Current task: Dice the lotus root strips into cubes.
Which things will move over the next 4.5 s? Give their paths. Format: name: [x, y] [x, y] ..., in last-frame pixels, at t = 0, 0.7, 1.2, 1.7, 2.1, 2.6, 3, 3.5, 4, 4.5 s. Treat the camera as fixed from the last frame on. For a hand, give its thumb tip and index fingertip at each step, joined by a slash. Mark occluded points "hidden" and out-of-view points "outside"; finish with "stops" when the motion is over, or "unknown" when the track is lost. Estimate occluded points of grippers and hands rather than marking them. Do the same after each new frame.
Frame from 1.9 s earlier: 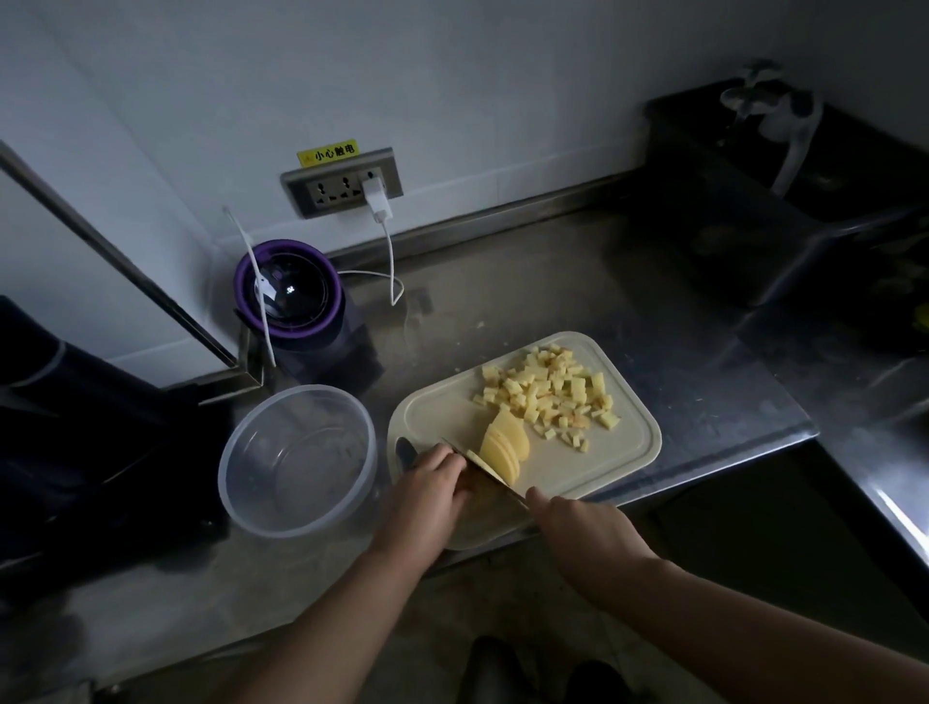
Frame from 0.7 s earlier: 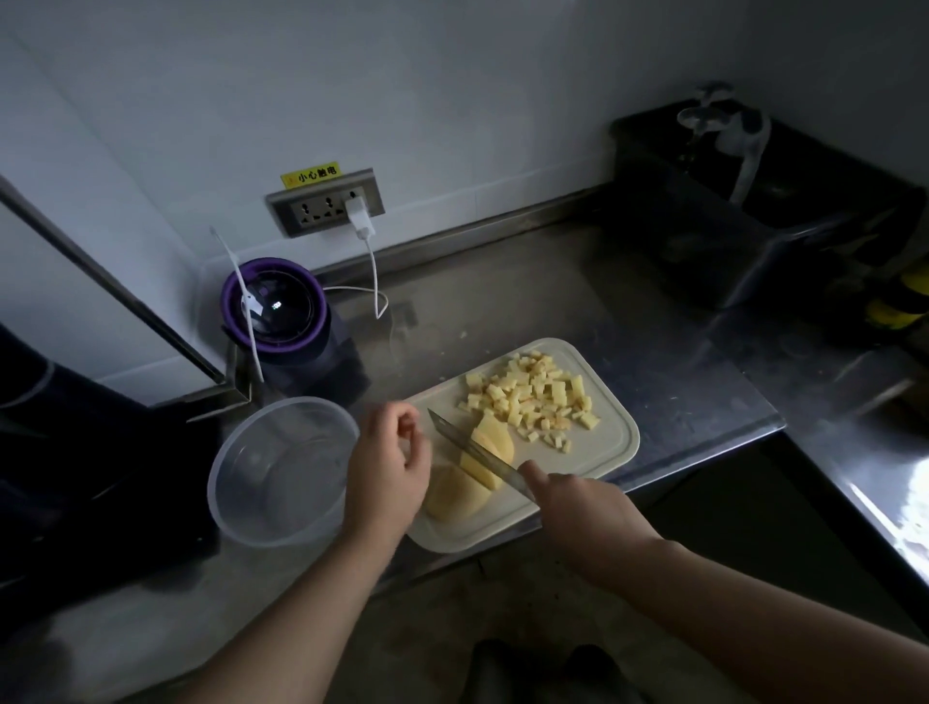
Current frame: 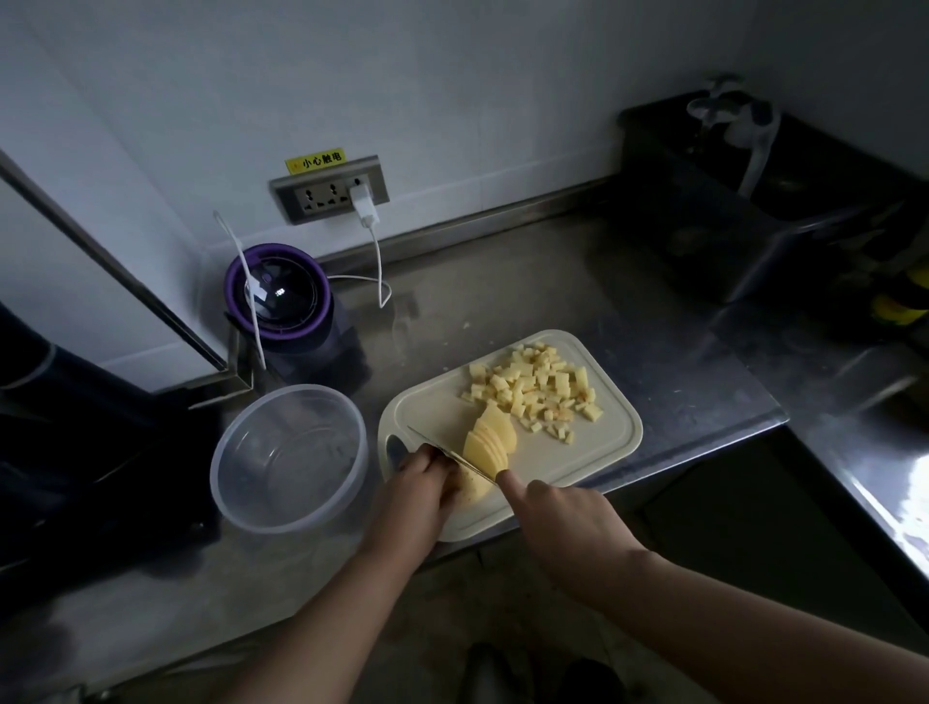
steel kitchen cleaver: [470, 467] [485, 475] [492, 475] [500, 458] [471, 468] [469, 472] [476, 480] [482, 477] [490, 470] [466, 476]
left hand: [464, 477]/[460, 457] [458, 479]/[460, 455] [464, 420]/[471, 433] [470, 390]/[483, 386] [452, 482]/[447, 464] [456, 475]/[453, 456] [446, 477]/[451, 448] [443, 417]/[452, 415] [465, 394]/[477, 391] [453, 484]/[451, 470]
right hand: [520, 511]/[495, 458] [518, 526]/[499, 478] [538, 510]/[507, 462] [549, 500]/[520, 448] [524, 510]/[497, 457] [513, 520]/[490, 464] [513, 525]/[494, 477] [521, 528]/[501, 479] [536, 513]/[511, 464] [517, 519]/[490, 466]

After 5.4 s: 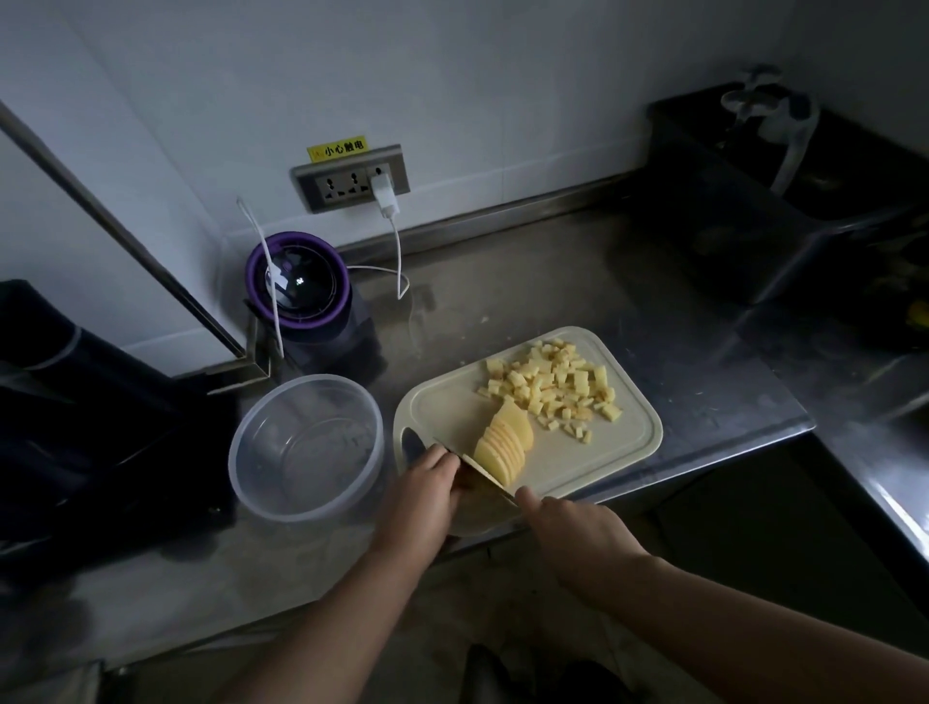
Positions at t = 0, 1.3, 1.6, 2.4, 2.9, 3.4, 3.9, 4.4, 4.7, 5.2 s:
steel kitchen cleaver: [491, 480] [482, 464] [477, 475] [490, 486] [498, 489] [492, 462] [472, 479] [482, 490] [481, 485] [494, 490]
left hand: [460, 480]/[465, 459] [455, 473]/[453, 454] [467, 481]/[465, 458] [458, 486]/[462, 463] [491, 442]/[475, 459] [436, 467]/[437, 449] [463, 486]/[462, 467] [445, 490]/[459, 464] [429, 451]/[441, 438] [489, 444]/[473, 463]
right hand: [526, 529]/[507, 479] [533, 512]/[508, 461] [524, 528]/[503, 473] [529, 540]/[511, 488] [541, 535]/[517, 482] [535, 509]/[514, 460] [520, 534]/[499, 476] [520, 539]/[501, 489] [525, 539]/[507, 486] [531, 531]/[512, 482]

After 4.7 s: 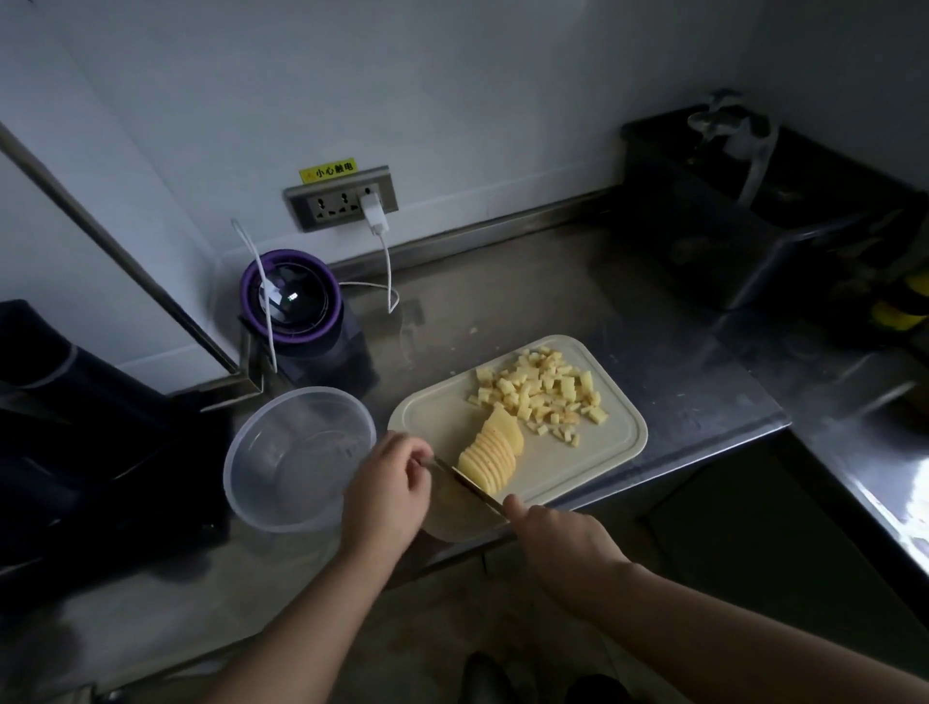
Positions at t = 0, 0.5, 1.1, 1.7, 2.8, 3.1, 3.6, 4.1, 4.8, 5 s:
steel kitchen cleaver: [475, 489] [487, 493] [466, 484] [463, 487] [483, 483] [465, 482] [463, 492] [472, 501] [492, 487] [491, 475]
left hand: [423, 457]/[434, 444] [481, 448]/[466, 468] [449, 493]/[444, 480] [448, 485]/[442, 473] [440, 428]/[454, 408] [438, 492]/[433, 480] [452, 492]/[441, 477] [440, 492]/[438, 471] [457, 496]/[455, 484] [458, 493]/[455, 477]
right hand: [519, 539]/[500, 489] [524, 532]/[504, 485] [509, 529]/[489, 476] [507, 537]/[486, 486] [527, 530]/[503, 483] [517, 529]/[495, 482] [507, 542]/[486, 486] [509, 546]/[492, 502] [527, 518]/[513, 489] [529, 509]/[511, 472]

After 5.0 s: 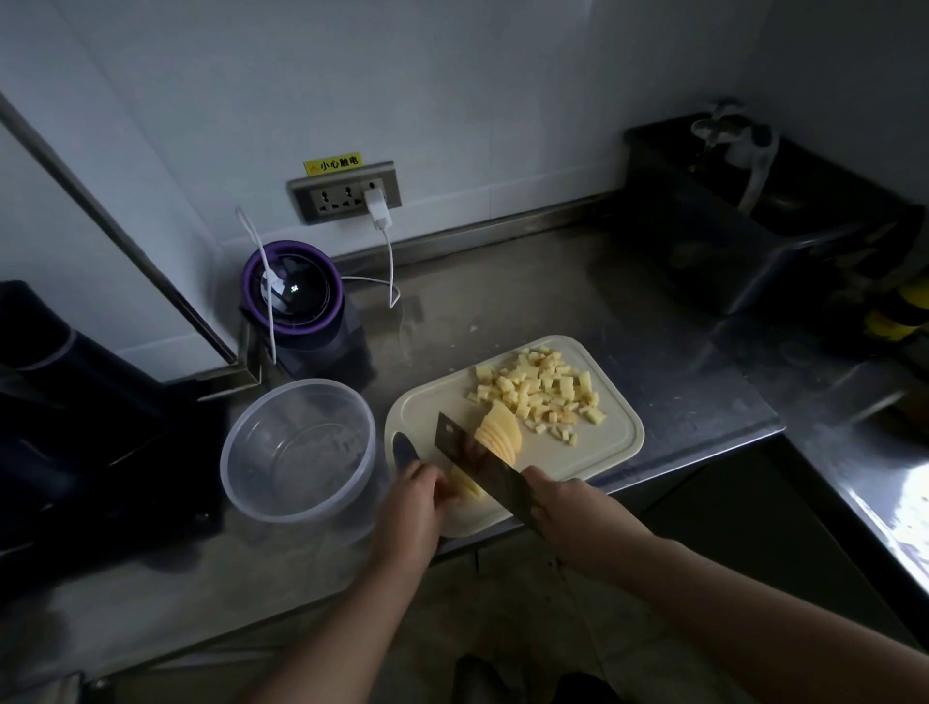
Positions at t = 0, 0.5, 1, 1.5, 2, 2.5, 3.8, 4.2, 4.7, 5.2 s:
steel kitchen cleaver: [489, 472] [469, 490] [466, 488] [473, 495] [469, 489] [474, 483] [468, 491] [467, 492] [470, 496] [487, 503]
left hand: [455, 489]/[452, 474] [447, 486]/[440, 478] [451, 483]/[441, 477] [439, 486]/[438, 471] [447, 485]/[440, 476] [432, 482]/[431, 473] [449, 486]/[442, 487] [449, 487]/[443, 484] [438, 490]/[436, 481] [445, 488]/[441, 477]
right hand: [527, 507]/[509, 469] [521, 537]/[494, 478] [516, 540]/[492, 483] [514, 547]/[494, 495] [521, 542]/[495, 489] [520, 535]/[498, 486] [516, 538]/[493, 486] [516, 543]/[493, 491] [506, 548]/[490, 499] [521, 559]/[506, 516]

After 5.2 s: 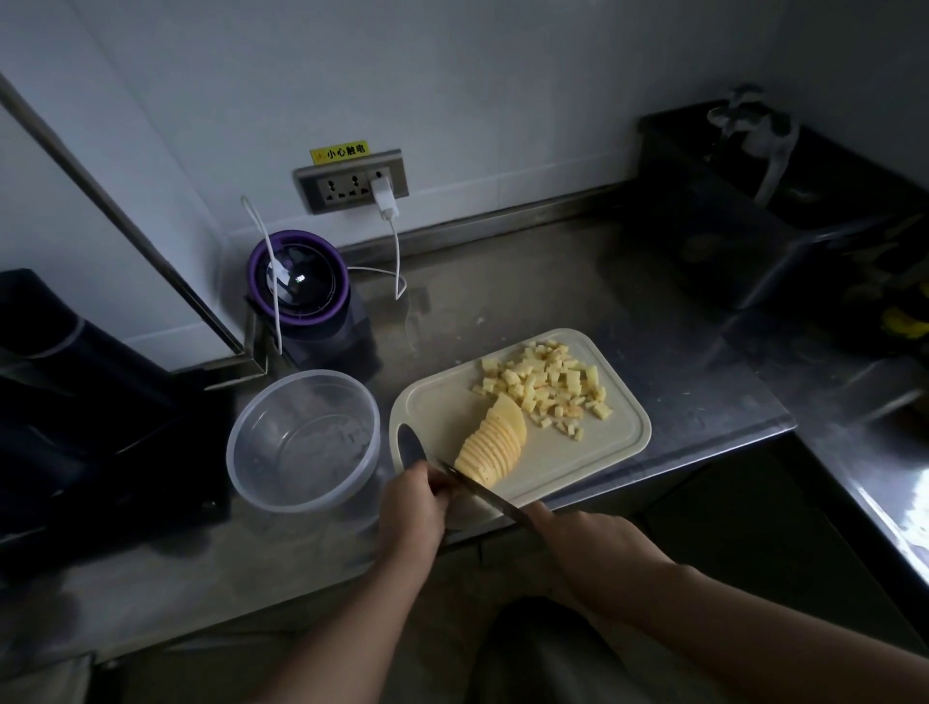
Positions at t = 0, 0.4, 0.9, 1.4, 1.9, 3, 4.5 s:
steel kitchen cleaver: [491, 496] [507, 502] [513, 501] [523, 491] [573, 427] [574, 434] [576, 407]
left hand: [449, 481]/[445, 469] [455, 481]/[449, 471] [458, 482]/[450, 469] [470, 480]/[458, 473] [461, 458]/[450, 443] [510, 402]/[523, 402] [475, 480]/[528, 409]
right hand: [524, 553]/[510, 510] [544, 544]/[526, 505] [551, 527]/[539, 498] [567, 519]/[550, 496] [607, 461]/[594, 432] [618, 462]/[599, 439] [621, 447]/[605, 410]

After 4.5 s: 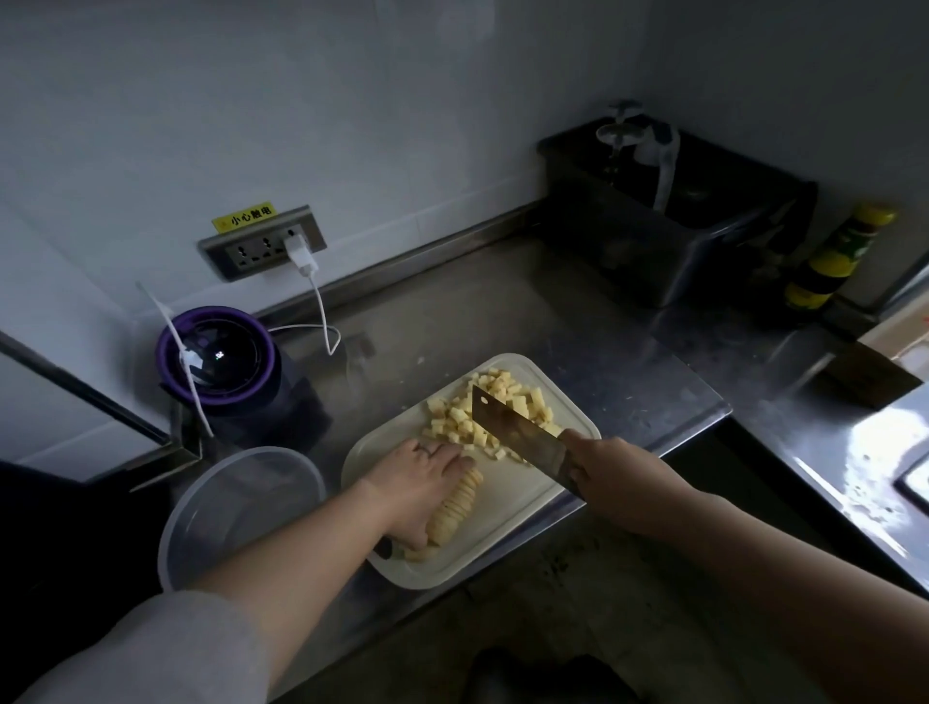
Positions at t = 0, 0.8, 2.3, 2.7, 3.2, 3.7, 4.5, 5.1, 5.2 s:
steel kitchen cleaver: [523, 437] [500, 443] [502, 470] [497, 484] [494, 488] [495, 487] [541, 480] [520, 468] [513, 475]
row of yellow vegetable slices: [444, 507] [388, 466] stops
yellow vegetable end chunk: [417, 553] [417, 553] [474, 486] [470, 488] [470, 491] [471, 491] [475, 487] stops
left hand: [437, 532]/[478, 446] [432, 491]/[435, 453] [477, 485]/[471, 486] [479, 488]/[466, 483] [478, 488]/[464, 486] [477, 488]/[463, 484] [461, 482]/[459, 463] [473, 484]/[467, 473] [470, 484]/[466, 478]
right hand: [572, 470]/[551, 435] [548, 459]/[537, 447] [563, 504]/[531, 473] [556, 522]/[524, 484] [552, 529]/[523, 483] [555, 530]/[521, 489] [598, 510]/[572, 484] [584, 506]/[548, 462] [576, 515]/[540, 470]

